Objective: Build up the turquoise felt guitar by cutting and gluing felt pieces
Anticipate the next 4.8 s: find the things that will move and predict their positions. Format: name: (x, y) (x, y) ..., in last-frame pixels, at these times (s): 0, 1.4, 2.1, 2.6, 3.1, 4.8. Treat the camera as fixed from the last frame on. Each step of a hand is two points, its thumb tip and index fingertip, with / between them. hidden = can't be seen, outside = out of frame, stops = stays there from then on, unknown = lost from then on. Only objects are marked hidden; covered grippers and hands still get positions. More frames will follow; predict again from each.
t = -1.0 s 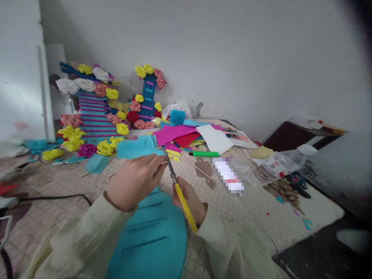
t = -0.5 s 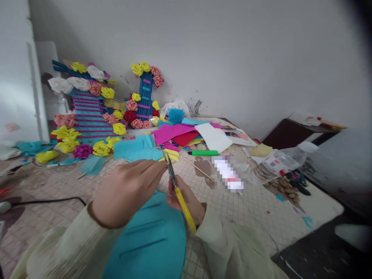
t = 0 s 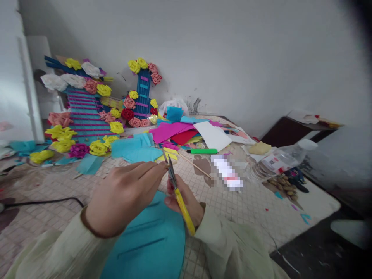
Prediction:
left hand: (162, 175)/(165, 175) (154, 173)/(161, 172) (155, 178)/(163, 177) (152, 174)/(158, 173) unknown
right hand: (163, 200)/(168, 190) (164, 203)/(170, 193) (165, 208)/(168, 197) (167, 209)/(172, 198) (161, 199)/(170, 193) (163, 198)/(171, 191)

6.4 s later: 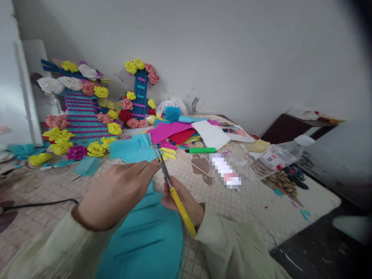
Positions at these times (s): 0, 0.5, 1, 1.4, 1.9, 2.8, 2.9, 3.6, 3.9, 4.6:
yellow and red handled scissors: (171, 186) (167, 184) (168, 185) (169, 186) (169, 184) (169, 183) (170, 181) (188, 174) (191, 177) (204, 180)
short wooden stick: (159, 162) (156, 162) (158, 162) (156, 163) (157, 162) (156, 161) (156, 160) (157, 156) (158, 161) (168, 177)
left hand: (148, 177)/(158, 171) (146, 172)/(154, 173) (144, 173)/(152, 172) (141, 175)/(152, 170) (141, 175)/(151, 174) (145, 171)/(151, 168) (142, 171)/(150, 169) (149, 163)/(148, 172) (152, 168)/(153, 166) (156, 180)/(164, 182)

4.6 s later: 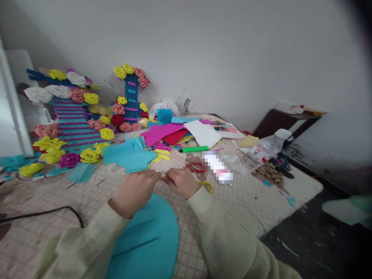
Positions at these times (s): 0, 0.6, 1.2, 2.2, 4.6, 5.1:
left hand: (150, 181)/(158, 182) (153, 181)/(159, 182) (151, 182)/(158, 182) (167, 174)/(166, 175) unknown
right hand: (162, 179)/(167, 180) (161, 179)/(167, 180) (160, 179)/(167, 181) (167, 173)/(168, 184) (174, 164)/(175, 171) unknown

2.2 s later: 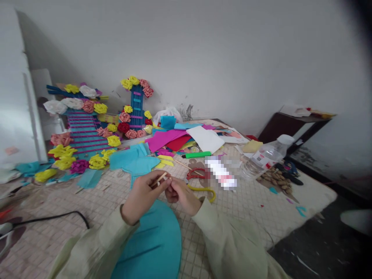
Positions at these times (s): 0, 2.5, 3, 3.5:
short wooden stick: (163, 177) hidden hidden (118, 199)
right hand: (170, 179)/(171, 191) (177, 170)/(178, 177) unknown

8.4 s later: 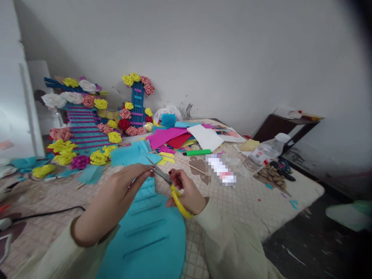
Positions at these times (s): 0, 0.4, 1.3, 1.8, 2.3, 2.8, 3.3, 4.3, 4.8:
yellow and red handled scissors: (172, 184) (172, 184) (165, 169) (154, 177) (155, 178) (156, 177) (156, 178) (157, 178) (162, 176)
short wooden stick: (151, 169) (150, 169) (136, 153) (136, 155) (143, 159) (144, 159) (146, 160) (145, 160) (149, 162)
left hand: (151, 174)/(154, 177) (151, 175)/(153, 179) (131, 162)/(138, 154) (132, 163)/(136, 162) (140, 166)/(139, 170) (141, 167)/(142, 169) (143, 169)/(143, 171) (142, 169)/(141, 170) (143, 172)/(147, 168)
right hand: (161, 205)/(172, 179) (162, 203)/(172, 178) (154, 180)/(160, 174) (140, 194)/(151, 179) (142, 192)/(151, 178) (143, 191)/(154, 179) (148, 192)/(156, 182) (154, 192)/(157, 183) (155, 186)/(159, 175)

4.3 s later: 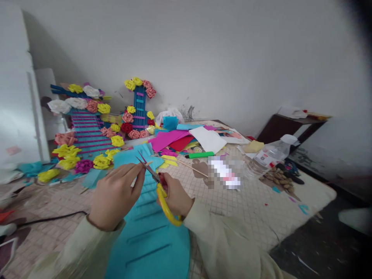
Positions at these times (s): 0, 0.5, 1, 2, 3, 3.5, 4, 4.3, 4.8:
yellow and red handled scissors: (159, 182) (164, 180) (164, 181) (163, 181) (165, 183) stops
short wooden stick: (147, 164) (151, 167) (153, 169) (151, 165) (154, 172) (154, 169) stops
left hand: (145, 173)/(144, 174) (145, 177)/(149, 173) (145, 178)/(150, 174) (146, 175)/(145, 174) (147, 180)/(151, 177) (149, 179)/(149, 178) (144, 178)/(146, 181) (146, 178)/(148, 180) (148, 178)/(150, 176)
right hand: (157, 197)/(160, 187) (158, 191)/(162, 179) (155, 194)/(160, 178) (158, 196)/(162, 183) (159, 198)/(161, 180) (160, 192)/(165, 180) (154, 196)/(163, 180) stops

